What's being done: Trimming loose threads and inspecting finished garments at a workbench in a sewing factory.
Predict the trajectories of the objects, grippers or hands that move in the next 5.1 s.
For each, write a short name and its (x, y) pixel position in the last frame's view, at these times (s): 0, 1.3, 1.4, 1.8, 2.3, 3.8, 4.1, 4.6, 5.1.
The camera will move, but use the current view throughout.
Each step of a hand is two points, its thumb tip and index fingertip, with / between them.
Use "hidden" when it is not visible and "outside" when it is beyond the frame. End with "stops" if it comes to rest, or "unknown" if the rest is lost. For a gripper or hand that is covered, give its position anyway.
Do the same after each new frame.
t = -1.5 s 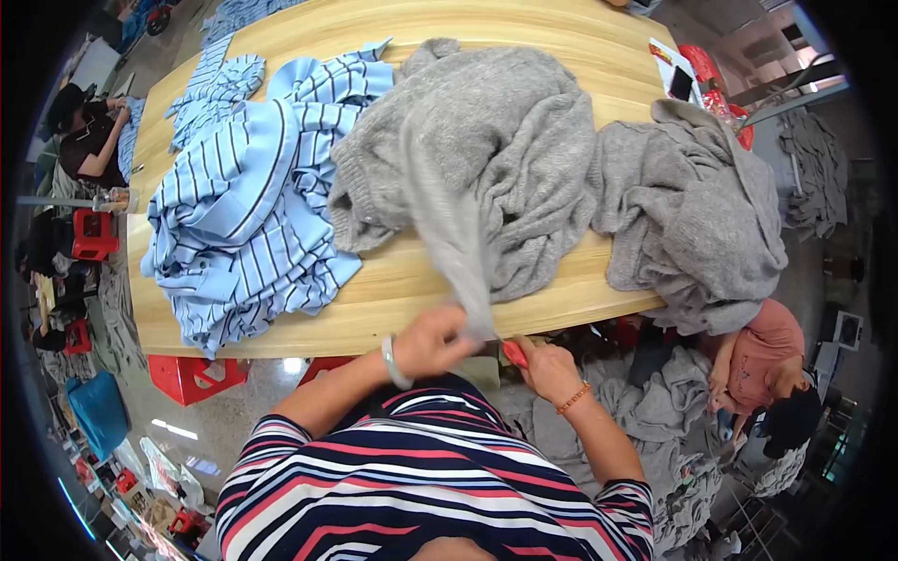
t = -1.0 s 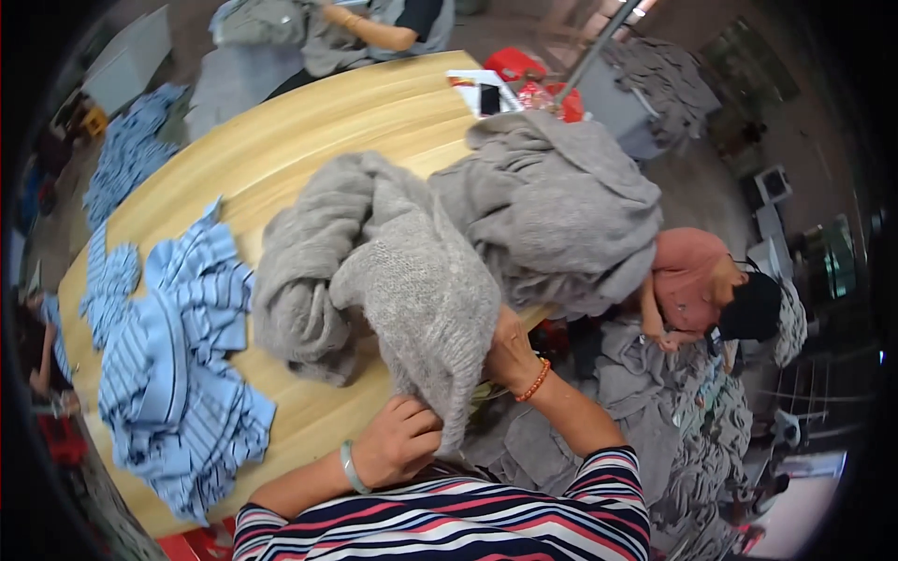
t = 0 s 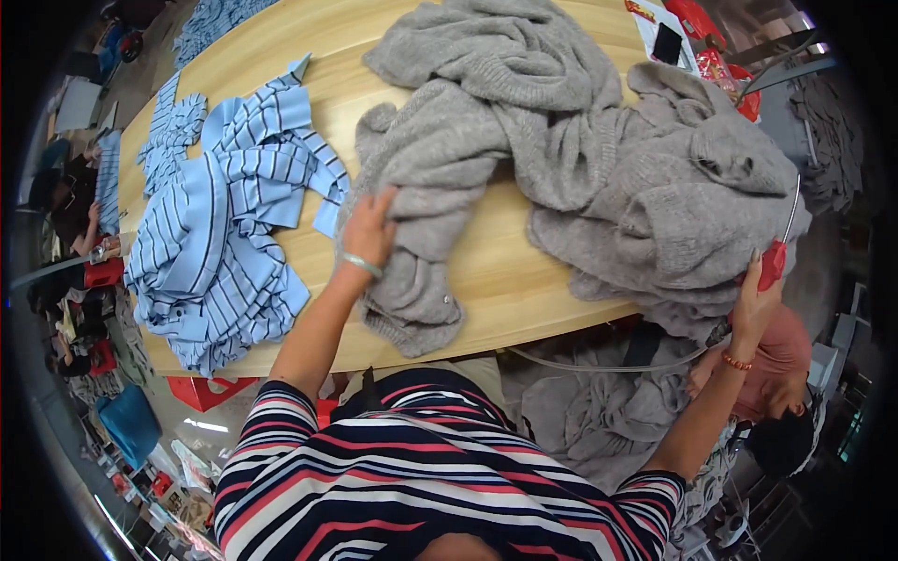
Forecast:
red-handled air blow gun with metal nozzle: (773, 261) (550, 318) (540, 312) (500, 320) (448, 301) (452, 344) (460, 352) (432, 377) (443, 356)
grey knit cardigan: (417, 210) (366, 218) (358, 208) (374, 213) (373, 209) (382, 212) (376, 217) (361, 211) (364, 211)
left hand: (394, 228)/(391, 189) (313, 131)/(321, 123) (261, 112)/(266, 100) (403, 242)/(400, 208) (414, 245)/(415, 216) (419, 244)/(418, 207) (407, 300)/(408, 261) (381, 315)/(381, 289) (369, 324)/(359, 289)
right hand: (756, 255)/(773, 241) (540, 330)/(552, 295) (535, 325)/(545, 290) (499, 338)/(503, 299) (454, 315)/(455, 286) (456, 356)/(461, 330) (459, 368)/(467, 342) (437, 393)/(441, 371) (449, 369)/(452, 344)

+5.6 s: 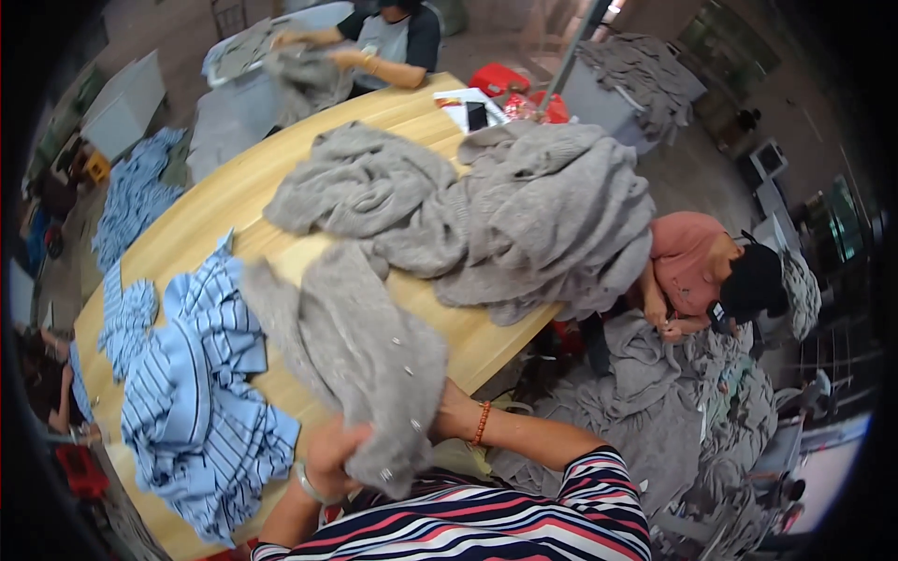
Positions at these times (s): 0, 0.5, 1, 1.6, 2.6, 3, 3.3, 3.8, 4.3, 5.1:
red-handled air blow gun with metal nozzle: (504, 333) (570, 253) (613, 192) (500, 290) (458, 290) (445, 288) (472, 384) (459, 386) (410, 347) (428, 357)
grey knit cardigan: (365, 358) (586, 194) (552, 201) stops
grey knit cardigan: (372, 194) (372, 194) (373, 193) (360, 297) (365, 299) (372, 275) (335, 302) (312, 354) (315, 349) (310, 347)
left hand: (386, 461)/(379, 427) (508, 308)/(536, 258) (380, 252)/(371, 228) (363, 489)/(358, 484) (319, 254)/(323, 217) (295, 232)/(300, 212) (196, 328)/(198, 319) (385, 369)/(378, 341) (389, 371)/(383, 341) (380, 346)/(367, 316)
right hand: (404, 411)/(383, 386) (632, 240)/(647, 205) (603, 200)/(607, 188) (497, 306)/(491, 271) (451, 302)/(455, 281) (440, 299)/(441, 281) (477, 395)/(456, 370) (461, 401)/(456, 372) (412, 359)/(411, 341) (432, 367)/(429, 347)

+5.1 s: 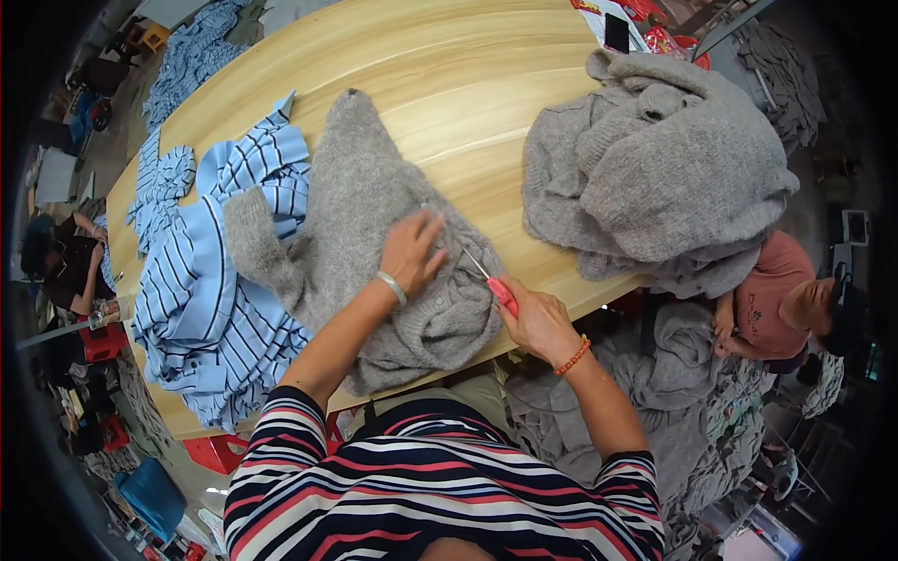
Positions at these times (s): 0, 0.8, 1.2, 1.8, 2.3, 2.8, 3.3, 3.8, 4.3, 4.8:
red-handled air blow gun with metal nozzle: (500, 292) (515, 333) (558, 321) (589, 320) (527, 370) (525, 369) (499, 371) (512, 342) (500, 340) (529, 348)
grey knit cardigan: (362, 245) (369, 252) (377, 240) (460, 198) (446, 221) (450, 239) (450, 245) (458, 247) (450, 243) (457, 236)
left hand: (446, 256)/(439, 218) (452, 246)/(443, 222) (508, 233)/(498, 231) (448, 282)/(456, 259) (454, 278)/(459, 271) (441, 282)/(445, 275) (439, 299)/(444, 286) (436, 255)/(441, 249) (434, 265)/(440, 262) (445, 301)/(422, 258)
right hand: (501, 307)/(504, 281) (516, 351)/(516, 321) (552, 334)/(559, 303) (582, 332)/(590, 303) (528, 386)/(528, 357) (526, 382)/(528, 353) (507, 383)/(504, 358) (513, 360)/(515, 330) (498, 358)/(494, 330) (527, 364)/(529, 334)

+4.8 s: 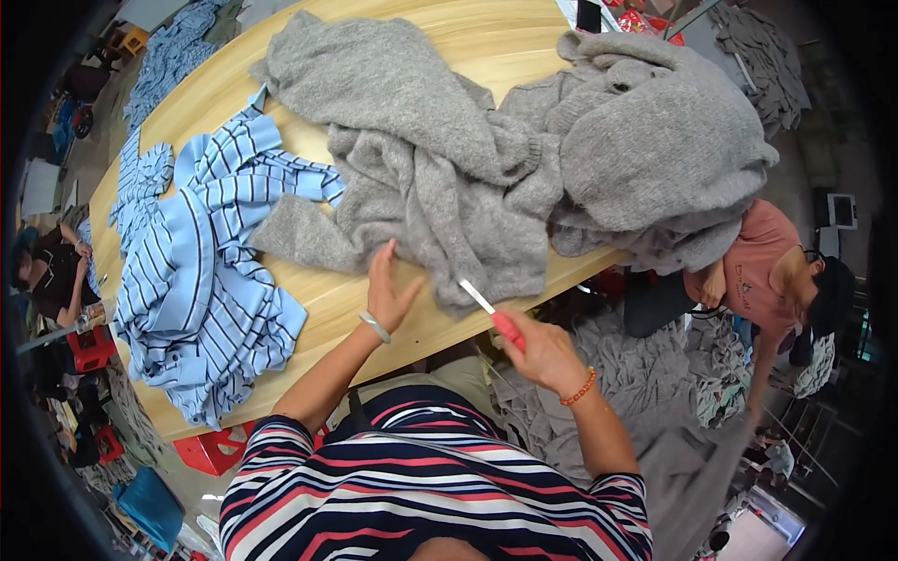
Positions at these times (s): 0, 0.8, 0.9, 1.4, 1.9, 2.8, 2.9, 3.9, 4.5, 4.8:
red-handled air blow gun with metal nozzle: (504, 325) (598, 334) (611, 335) (673, 339) (701, 291) (504, 347) (508, 347) (505, 342) (521, 348) (520, 354)
grey knit cardigan: (428, 217) (531, 366) (544, 360) (650, 188) (664, 131) stops
grey knit cardigan: (393, 87) (393, 87) (393, 87) (393, 87) (393, 87) (367, 169) (366, 171) (364, 175) (375, 191) (373, 188)
left hand: (419, 284)/(394, 241) (482, 392)/(516, 354) (498, 388)/(534, 343) (778, 160)/(777, 120) (604, 95)/(599, 53) (440, 289)/(445, 253) (440, 289)/(445, 255) (402, 288)/(402, 272) (447, 351)/(457, 325) (464, 324)/(472, 283)
right hand: (502, 341)/(503, 311) (595, 363)/(575, 331) (545, 380)/(554, 340) (656, 332)/(670, 299) (684, 286)/(695, 256) (510, 359)/(509, 334) (510, 360)/(509, 335) (509, 357)/(509, 327) (518, 362)/(522, 333) (520, 370)/(525, 342)

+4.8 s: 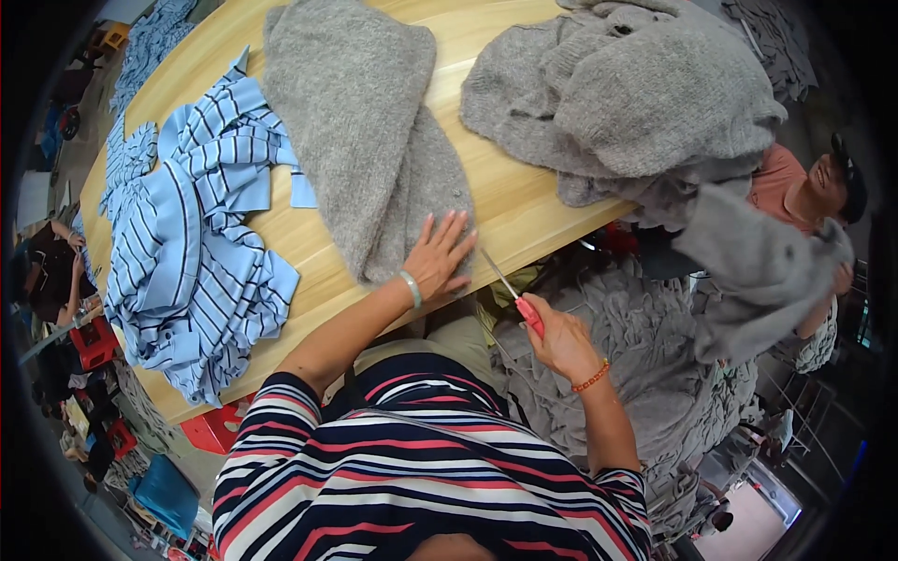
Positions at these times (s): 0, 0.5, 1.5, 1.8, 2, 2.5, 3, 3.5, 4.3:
red-handled air blow gun with metal nozzle: (526, 310) (512, 271) (467, 261) (437, 248) (494, 228) (453, 154) (405, 52) (565, 159) (366, 127)
grey knit cardigan: (365, 140) (367, 137) (327, 168) (328, 156) (343, 144) (377, 149) (295, 143) (412, 180) (408, 172)
left hand: (466, 279)/(473, 236) (468, 272)/(472, 219) (249, 262)/(216, 260) (276, 204)/(262, 202) (396, 226)/(394, 218) (379, 249)/(370, 237) (257, 271)/(240, 248) (402, 269)/(392, 247) (402, 261)/(394, 246)
right hand: (527, 327)/(530, 297) (517, 289)/(520, 271) (469, 275)/(463, 245) (447, 261)/(433, 230) (491, 243)/(486, 211) (446, 175)/(446, 133) (399, 82)/(396, 43) (552, 173)/(561, 144) (385, 139)/(383, 111)

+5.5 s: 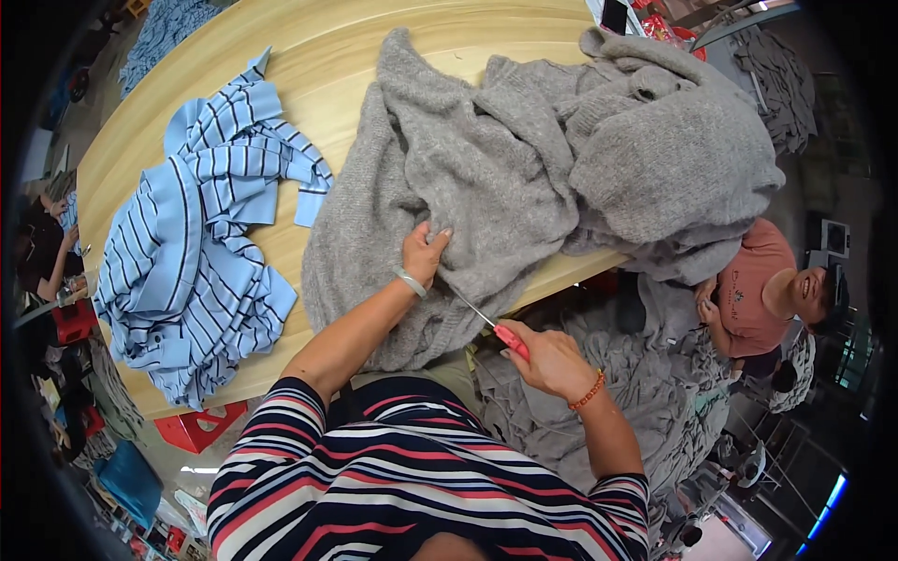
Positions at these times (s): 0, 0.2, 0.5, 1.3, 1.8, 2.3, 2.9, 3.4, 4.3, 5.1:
red-handled air blow gun with metal nozzle: (508, 337) (519, 333) (518, 341) (515, 345) (489, 354) (626, 286) (753, 200) (664, 253) (481, 316) (529, 310)
grey knit cardigan: (435, 217) (432, 218) (434, 220) (422, 216) (433, 208) (554, 215) (668, 150) stops
grey knit cardigan: hidden hidden (411, 20) (411, 20) (411, 20) (411, 20) (414, 10) (397, 88) (383, 112) (397, 127)
left hand: (449, 232)/(449, 224) (452, 243)/(448, 233) (467, 278)/(460, 269) (422, 287)/(421, 283) (411, 333)/(410, 321) (535, 408)/(561, 395) (484, 77)/(486, 47) (374, 258)/(382, 255) (420, 264)/(418, 232) (463, 274)/(467, 238)
right hand: (512, 351)/(511, 320) (518, 349)/(519, 316) (520, 359)/(521, 326) (516, 363)/(517, 330) (504, 360)/(502, 345) (623, 295)/(654, 255) (745, 197)/(744, 192) (646, 257)/(659, 214) (490, 328)/(479, 292) (533, 325)/(529, 291)

